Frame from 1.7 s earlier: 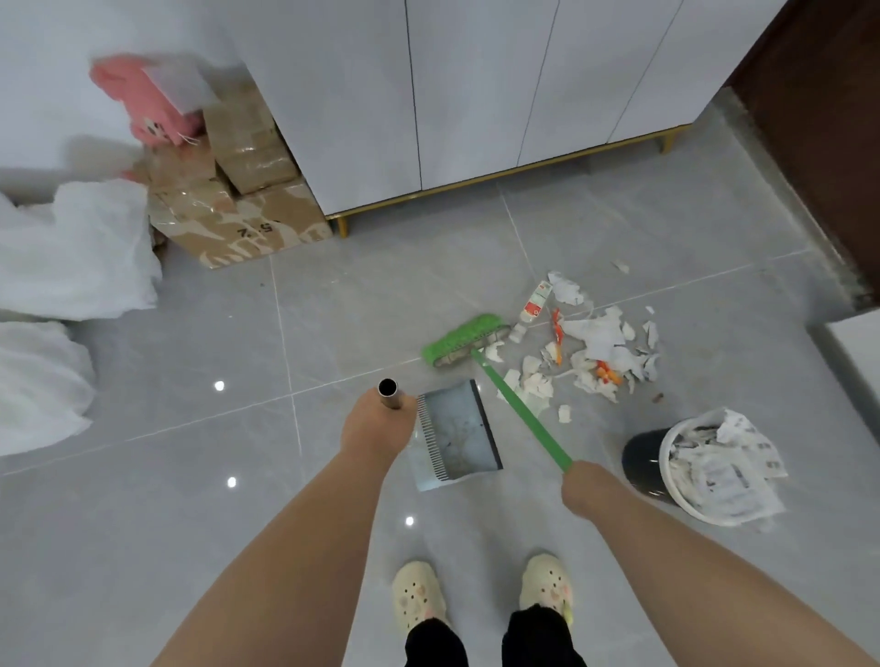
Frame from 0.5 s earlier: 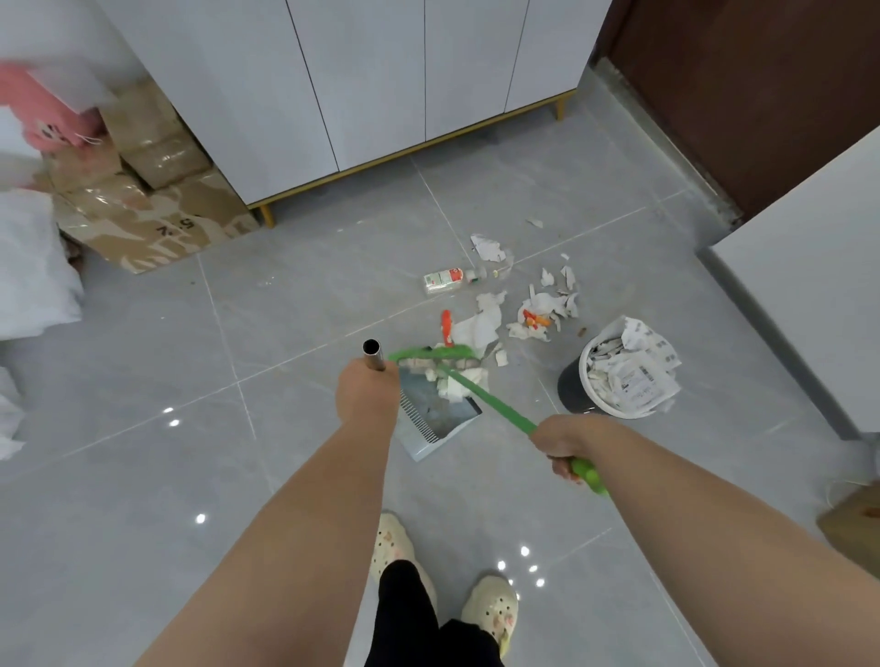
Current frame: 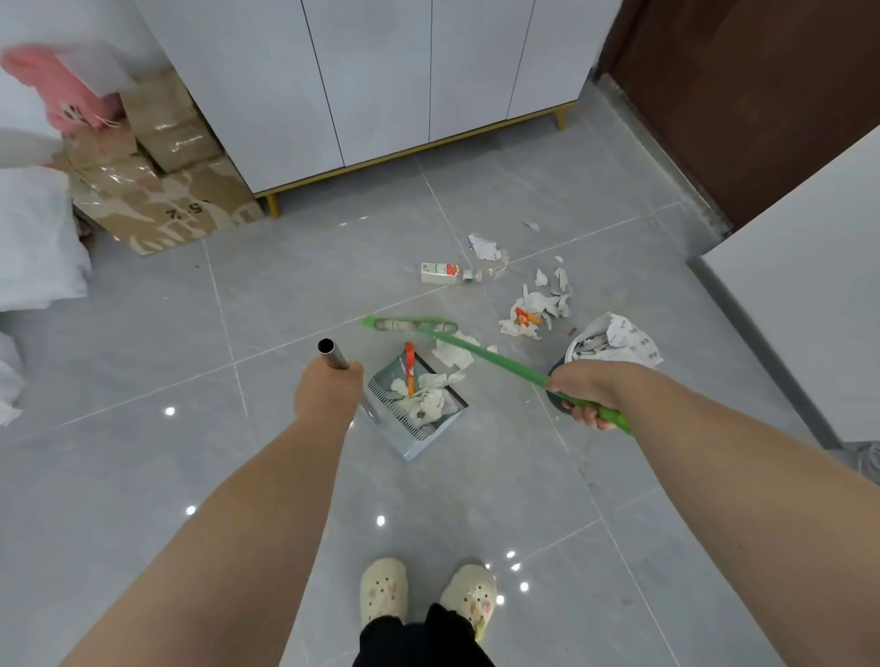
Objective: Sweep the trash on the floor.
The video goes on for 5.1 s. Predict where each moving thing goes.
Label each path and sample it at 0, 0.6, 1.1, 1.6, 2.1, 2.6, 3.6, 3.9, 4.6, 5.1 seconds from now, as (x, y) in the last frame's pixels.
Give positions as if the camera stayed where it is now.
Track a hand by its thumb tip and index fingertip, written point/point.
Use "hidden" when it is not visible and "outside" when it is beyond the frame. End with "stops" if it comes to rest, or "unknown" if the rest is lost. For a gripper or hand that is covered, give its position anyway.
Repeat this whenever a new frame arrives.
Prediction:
green broom: (467, 347) (455, 384) (490, 379) (441, 341) (421, 382) (447, 372) (419, 394) (395, 411) (477, 379) (822, 426)
grey dustpan with metal handle: (410, 407) (413, 418) (411, 408) (383, 406) (368, 406) (366, 421) (355, 426) (354, 424) (384, 433) (616, 427)
bunch of white paper scraps: (432, 396) (425, 403) (425, 388) (395, 388) (379, 398) (377, 403) (368, 405) (365, 409) (398, 405) (567, 369)
left hand: (348, 371)/(347, 384) (366, 370)/(366, 383) (356, 368)/(356, 383) (319, 372)/(319, 391) (306, 376)/(302, 389) (283, 387)/(288, 401) (270, 371)/(275, 385) (272, 376)/(275, 386) (273, 349)/(287, 383) (445, 341)/(454, 362)
right hand: (557, 393)/(570, 402) (534, 427)/(549, 446) (535, 431)/(536, 449) (530, 394)/(544, 406) (478, 411)/(490, 424) (528, 407)/(543, 430) (465, 440)/(460, 459) (454, 448)/(458, 473) (515, 468)/(513, 496) (830, 575)/(866, 608)

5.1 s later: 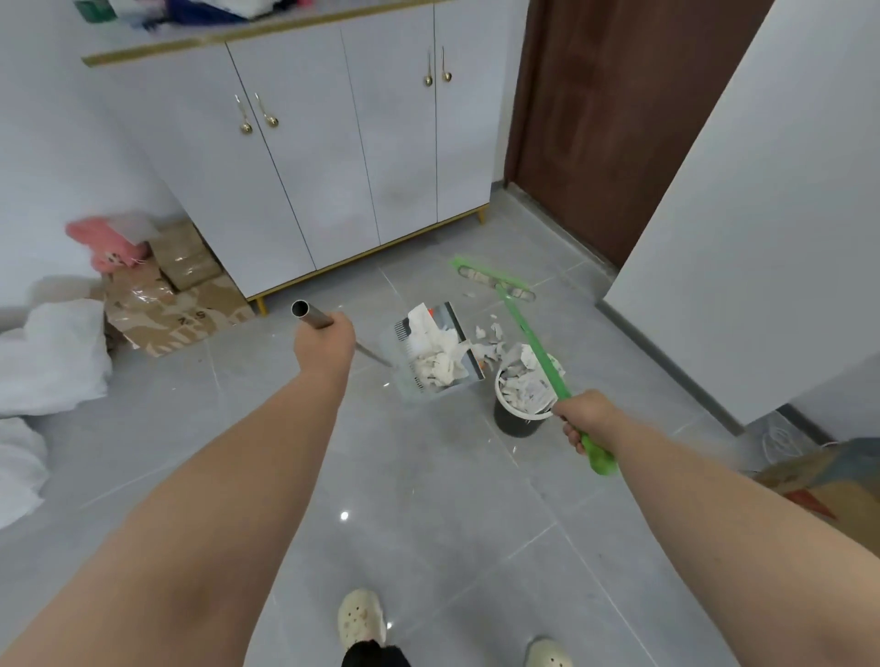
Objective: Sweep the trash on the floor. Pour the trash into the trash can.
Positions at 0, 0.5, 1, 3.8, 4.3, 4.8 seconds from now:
green broom: (531, 338) (676, 376) (716, 427) (729, 422) (732, 393) (644, 425)
grey dustpan with metal handle: (432, 353) (569, 359) (605, 370) (623, 374) (594, 369) (585, 374)
bunch of white paper scraps: (435, 349) (587, 360) (614, 381) (635, 407) (618, 409) (586, 400)
orange-red plastic strip: hidden hidden hidden (668, 395) (626, 395) (615, 412)
left hand: (338, 318)/(344, 327) (520, 345)/(537, 354) (592, 448)/(588, 439) (581, 443)/(592, 443) (551, 427)/(558, 423) (555, 428)/(562, 427)
right hand: (560, 418)/(566, 422) (726, 472)/(741, 484) (756, 515)/(764, 525) (855, 515)/(838, 506) (849, 493)/(834, 489) (721, 494)/(705, 477)

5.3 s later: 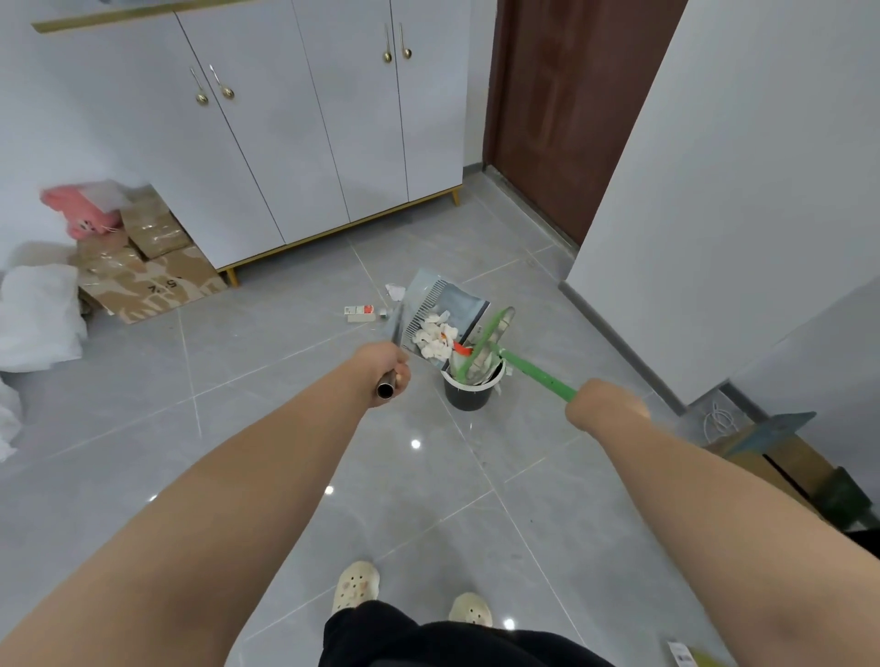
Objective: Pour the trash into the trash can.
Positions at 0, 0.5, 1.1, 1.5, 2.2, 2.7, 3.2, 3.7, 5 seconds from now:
green broom: (520, 363) (543, 341) (524, 372) (525, 376) (538, 336) (531, 364) (552, 366) (605, 372) (497, 350)
grey dustpan with metal handle: (437, 314) (450, 307) (454, 307) (458, 290) (464, 298) (467, 294) (473, 288) (480, 306) (394, 294)
bunch of white paper scraps: (437, 338) (462, 353) (470, 357) stops
left hand: (401, 364)/(404, 361) (423, 351)/(421, 347) (435, 360)/(441, 353) (424, 361)/(432, 355) (438, 346)/(435, 342) (438, 343)/(437, 338) (429, 363)/(434, 363) (413, 402)/(422, 394) (372, 348)/(367, 341)
right hand: (586, 406)/(584, 405) (628, 412)/(629, 428) (587, 457)/(582, 453) (595, 448)/(590, 445) (618, 440)/(618, 438) (609, 472)/(605, 457) (611, 461)/(610, 460) (613, 460)/(615, 461) (563, 411)/(562, 404)

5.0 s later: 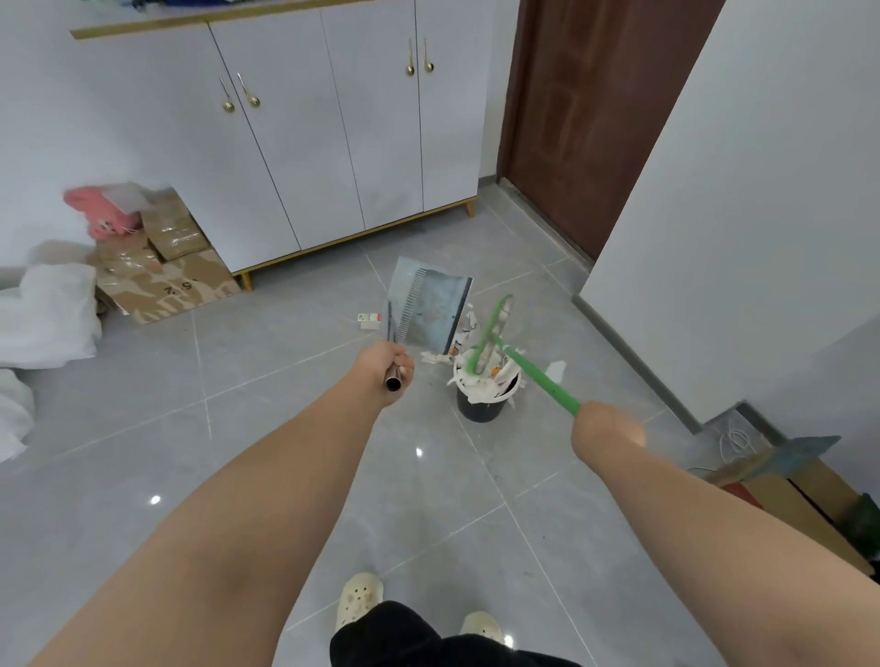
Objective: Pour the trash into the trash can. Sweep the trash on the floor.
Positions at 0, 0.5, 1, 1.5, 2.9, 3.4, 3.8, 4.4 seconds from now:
green broom: (525, 364) (472, 348) (450, 347) (462, 328) (392, 262) (369, 248) (356, 247) (350, 260)
grey dustpan with metal handle: (426, 305) (398, 330) (384, 330) (369, 343) (318, 335) (328, 273) (303, 275) (301, 284)
left hand: (402, 358)/(398, 351) (378, 354)/(374, 343) (364, 344)/(362, 332) (360, 311)/(355, 308) (321, 248)/(312, 269) (304, 228)/(302, 250) (283, 239)/(277, 252) (260, 259)/(257, 262)
right hand: (594, 428)/(591, 421) (511, 394)/(510, 392) (470, 414)/(469, 411) (510, 387)/(510, 379) (417, 310)/(412, 305) (394, 281)/(388, 278) (369, 277)/(366, 273) (364, 279)/(362, 278)

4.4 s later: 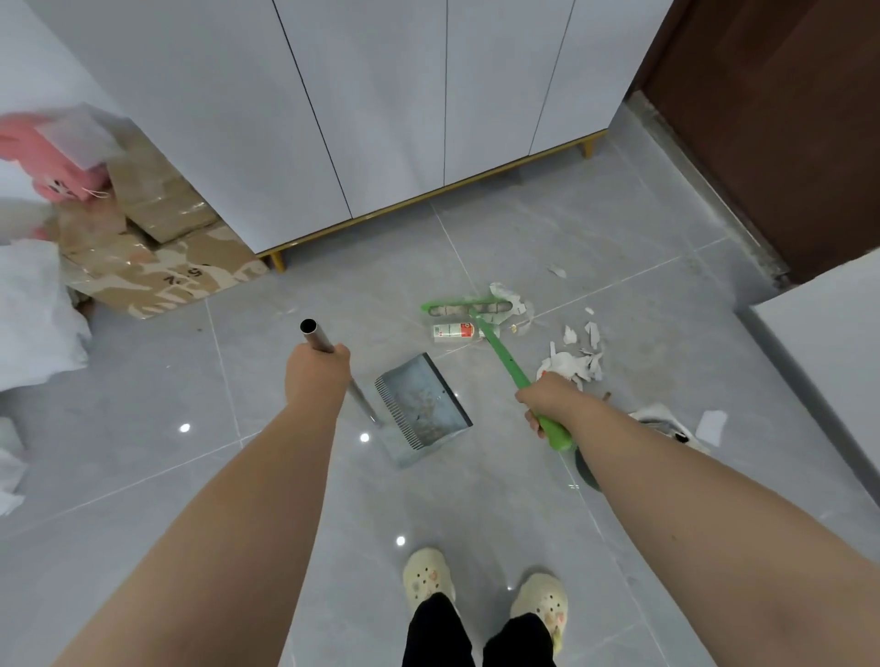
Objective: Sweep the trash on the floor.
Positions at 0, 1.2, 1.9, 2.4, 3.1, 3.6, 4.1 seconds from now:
green broom: (503, 355) (512, 384) (522, 340) (501, 388) (529, 409) (531, 375) (506, 408)
grey dustpan with metal handle: (415, 408) (430, 422) (437, 406) (448, 420) (456, 416) (454, 416) (449, 415)
small white bottle with red label: (457, 331) (437, 419) stops
printed white paper scrap: hidden (461, 388) (475, 404) (486, 415) (558, 358) stops
left hand: (335, 352)/(332, 368) (347, 377)/(350, 396) (353, 349)/(358, 366) (365, 377)/(367, 395) (365, 374)/(367, 392) (371, 381)/(374, 399) (362, 375)/(365, 394)
right hand: (531, 399)/(533, 405) (558, 438)/(557, 442) (556, 392)/(555, 388) (584, 436)/(558, 423) (590, 454)/(576, 458) (591, 412)/(590, 429) (573, 434)/(556, 434)

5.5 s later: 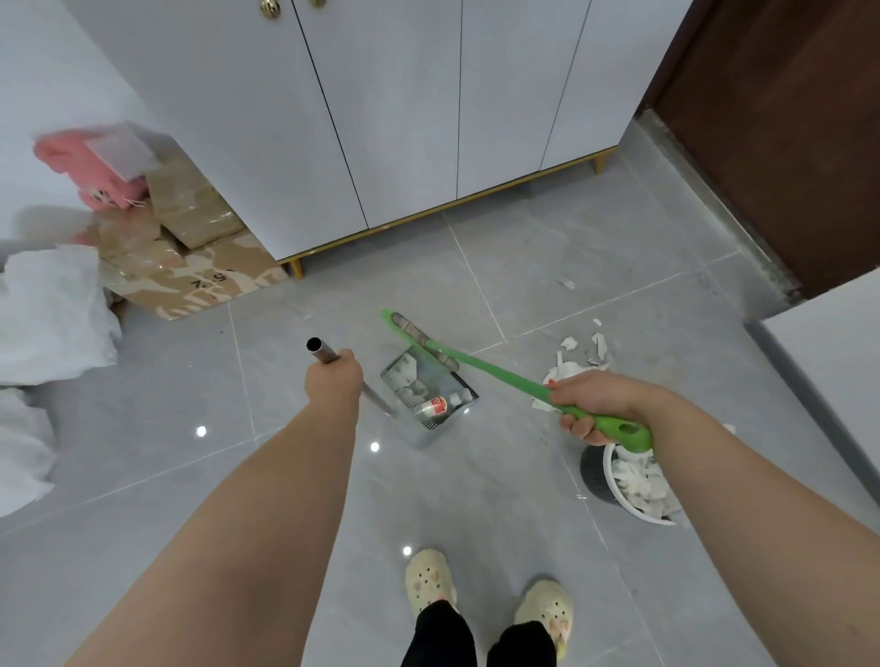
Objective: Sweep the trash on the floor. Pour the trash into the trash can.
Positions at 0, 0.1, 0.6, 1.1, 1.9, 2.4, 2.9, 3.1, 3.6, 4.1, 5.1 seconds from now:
green broom: (484, 366) (490, 367) (537, 397) outside outside outside outside outside outside outside outside
grey dustpan with metal handle: (422, 392) (423, 398) (463, 449) (728, 619) outside outside outside outside outside outside outside
small white bottle with red label: (436, 407) (437, 415) (466, 473) outside outside outside outside outside outside outside outside
printed white paper scrap: (404, 370) (404, 383) (467, 460) outside outside outside outside outside outside outside hidden
left hand: (345, 355)/(349, 371) (342, 364)/(348, 380) (370, 365)/(384, 398) (576, 538)/(594, 558) outside outside outside outside outside outside outside
right hand: (549, 399)/(537, 397) (545, 405)/(534, 403) (562, 457)/(558, 448) outside outside outside outside outside outside outside outside

